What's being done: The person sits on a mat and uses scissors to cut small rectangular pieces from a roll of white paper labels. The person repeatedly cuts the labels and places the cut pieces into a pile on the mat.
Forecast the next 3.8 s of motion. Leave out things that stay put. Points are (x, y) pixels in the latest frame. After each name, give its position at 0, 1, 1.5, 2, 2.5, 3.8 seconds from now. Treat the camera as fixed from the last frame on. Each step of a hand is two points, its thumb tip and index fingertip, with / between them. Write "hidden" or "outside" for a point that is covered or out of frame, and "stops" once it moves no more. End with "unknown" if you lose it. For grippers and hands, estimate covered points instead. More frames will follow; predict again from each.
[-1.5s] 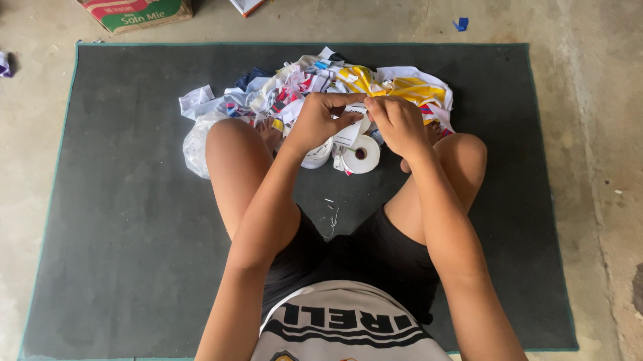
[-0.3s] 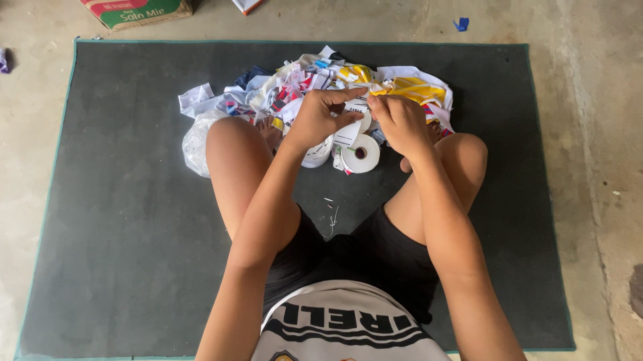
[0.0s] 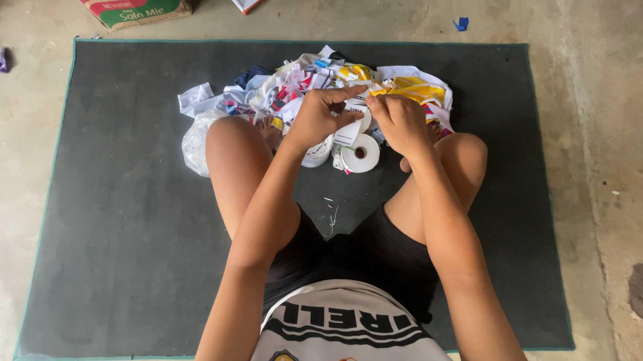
white printed label piece: (348, 131) (348, 131) (350, 131) (351, 131) (352, 131) (310, 104)
left hand: (361, 117)/(366, 91) (359, 117)/(365, 94) (359, 118)/(365, 96) (361, 120)/(367, 97) (363, 122)/(369, 94) (310, 105)/(313, 100)
right hand: (370, 97)/(381, 119) (368, 97)/(378, 118) (365, 98)/(377, 119) (365, 99)/(378, 119) (364, 99)/(380, 118) (414, 71)/(420, 77)

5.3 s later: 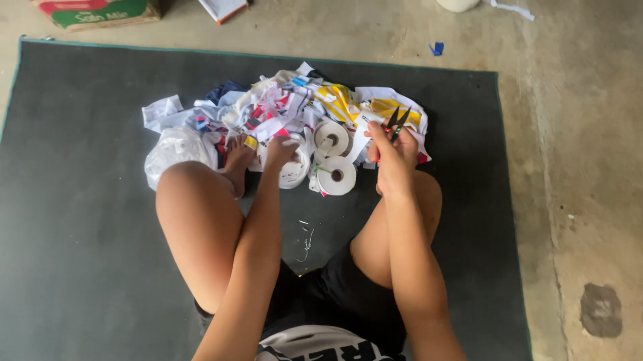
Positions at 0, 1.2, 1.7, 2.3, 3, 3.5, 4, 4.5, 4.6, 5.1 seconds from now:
small thread snips with red and green handles: (396, 126) (352, 159) (350, 165) (349, 169) (356, 171) (357, 172) (380, 148) (370, 148) stops
roll of white printed label tape: (333, 138) (331, 161) (326, 163) (326, 166) (332, 166) (334, 166) (335, 170) stops
left hand: (296, 145)/(292, 138) (331, 144)/(326, 112) (323, 137)/(317, 109) (332, 151)/(324, 112) (333, 149)/(336, 122) (341, 158)/(335, 124) (333, 149)/(331, 126) (342, 152)/(339, 127) (345, 155)/(343, 130) (352, 165)/(353, 138)
right hand: (372, 122)/(375, 121) (332, 174)/(346, 176) (331, 179)/(344, 179) (331, 181)/(348, 180) (337, 181)/(352, 183) (339, 182)/(352, 182) (359, 148)/(371, 141) (367, 145)/(369, 140) stops

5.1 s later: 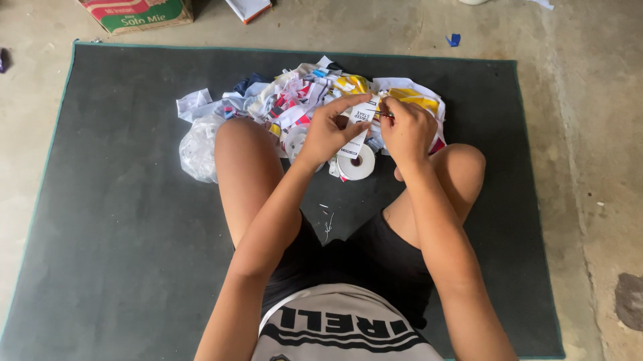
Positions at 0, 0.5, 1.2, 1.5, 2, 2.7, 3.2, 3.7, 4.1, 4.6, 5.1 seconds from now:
right hand: (385, 109)/(385, 102) (385, 111)/(385, 99) (385, 112)/(384, 104) (385, 111)/(385, 108) (383, 111)/(384, 109) (383, 113)/(384, 109) (383, 113)/(384, 106) (385, 115)/(384, 101) (384, 114)/(383, 101) (384, 117)/(385, 115) (383, 115)/(386, 115)

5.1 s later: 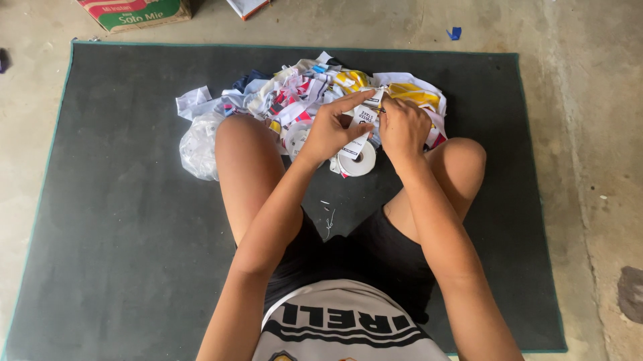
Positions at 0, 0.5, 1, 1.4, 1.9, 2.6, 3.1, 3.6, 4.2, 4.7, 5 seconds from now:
small thread snips with red and green handles: (382, 110) (408, 103) (414, 102) (443, 94) (439, 94) (414, 95) (399, 109) (380, 127) (368, 128) (378, 130) (378, 134)
roll of white printed label tape: (364, 119) (368, 96) (374, 103) (353, 118) (356, 101) (350, 106) (354, 113) (346, 111) (338, 111) (341, 111) (344, 109)
white printed label piece: (358, 133) (354, 131) (358, 137) (328, 108) (308, 139) hidden hidden hidden hidden hidden hidden
left hand: (373, 126)/(374, 93) (369, 123)/(368, 86) (376, 131)/(376, 93) (339, 105)/(342, 95) (305, 139)/(307, 136) (324, 132)/(312, 125) (335, 77)/(340, 62) (335, 83)/(344, 61) (332, 91)/(329, 53) (341, 87)/(336, 62) (339, 88)/(329, 64)
right hand: (383, 110)/(386, 109) (387, 97)/(391, 84) (387, 95)/(398, 91) (415, 86)/(415, 78) (406, 85)/(408, 74) (391, 86)/(398, 69) (371, 107)/(366, 98) (350, 133)/(346, 126) (350, 131)/(347, 128) (361, 135)/(357, 134) (369, 130)/(368, 125)

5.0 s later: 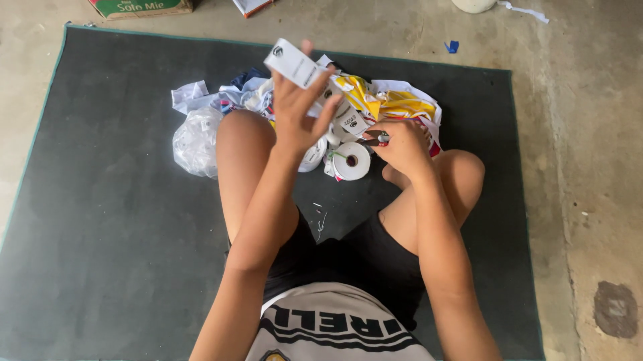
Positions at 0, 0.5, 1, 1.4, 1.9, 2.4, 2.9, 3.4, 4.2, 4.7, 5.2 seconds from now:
small thread snips with red and green handles: (376, 140) (398, 130) (398, 142) (386, 155) (398, 151) (396, 102) (421, 93) (416, 105) (411, 94) (414, 98) (408, 101)
roll of white printed label tape: (345, 114) (348, 128) (362, 115) (360, 126) (358, 120) (352, 124) (351, 123) (355, 126) (363, 123) stops
left hand: (342, 94)/(334, 69) (353, 107)/(339, 70) (369, 110)/(372, 105) (360, 119)/(359, 91) (358, 123)/(356, 77) (355, 124)/(352, 92) (353, 117)/(351, 90) (356, 121)/(357, 98) (366, 122)/(363, 87) (362, 122)/(357, 80) (366, 128)/(361, 83)
right hand: (368, 136)/(367, 132) (378, 130)/(375, 121) (367, 140)/(364, 127) (363, 160)/(358, 155) (373, 150)/(369, 137) (390, 112)/(388, 101) (431, 91)/(431, 88) (433, 89)/(421, 86) (417, 89)/(415, 88) (417, 91)/(415, 89) (403, 93)/(408, 94)

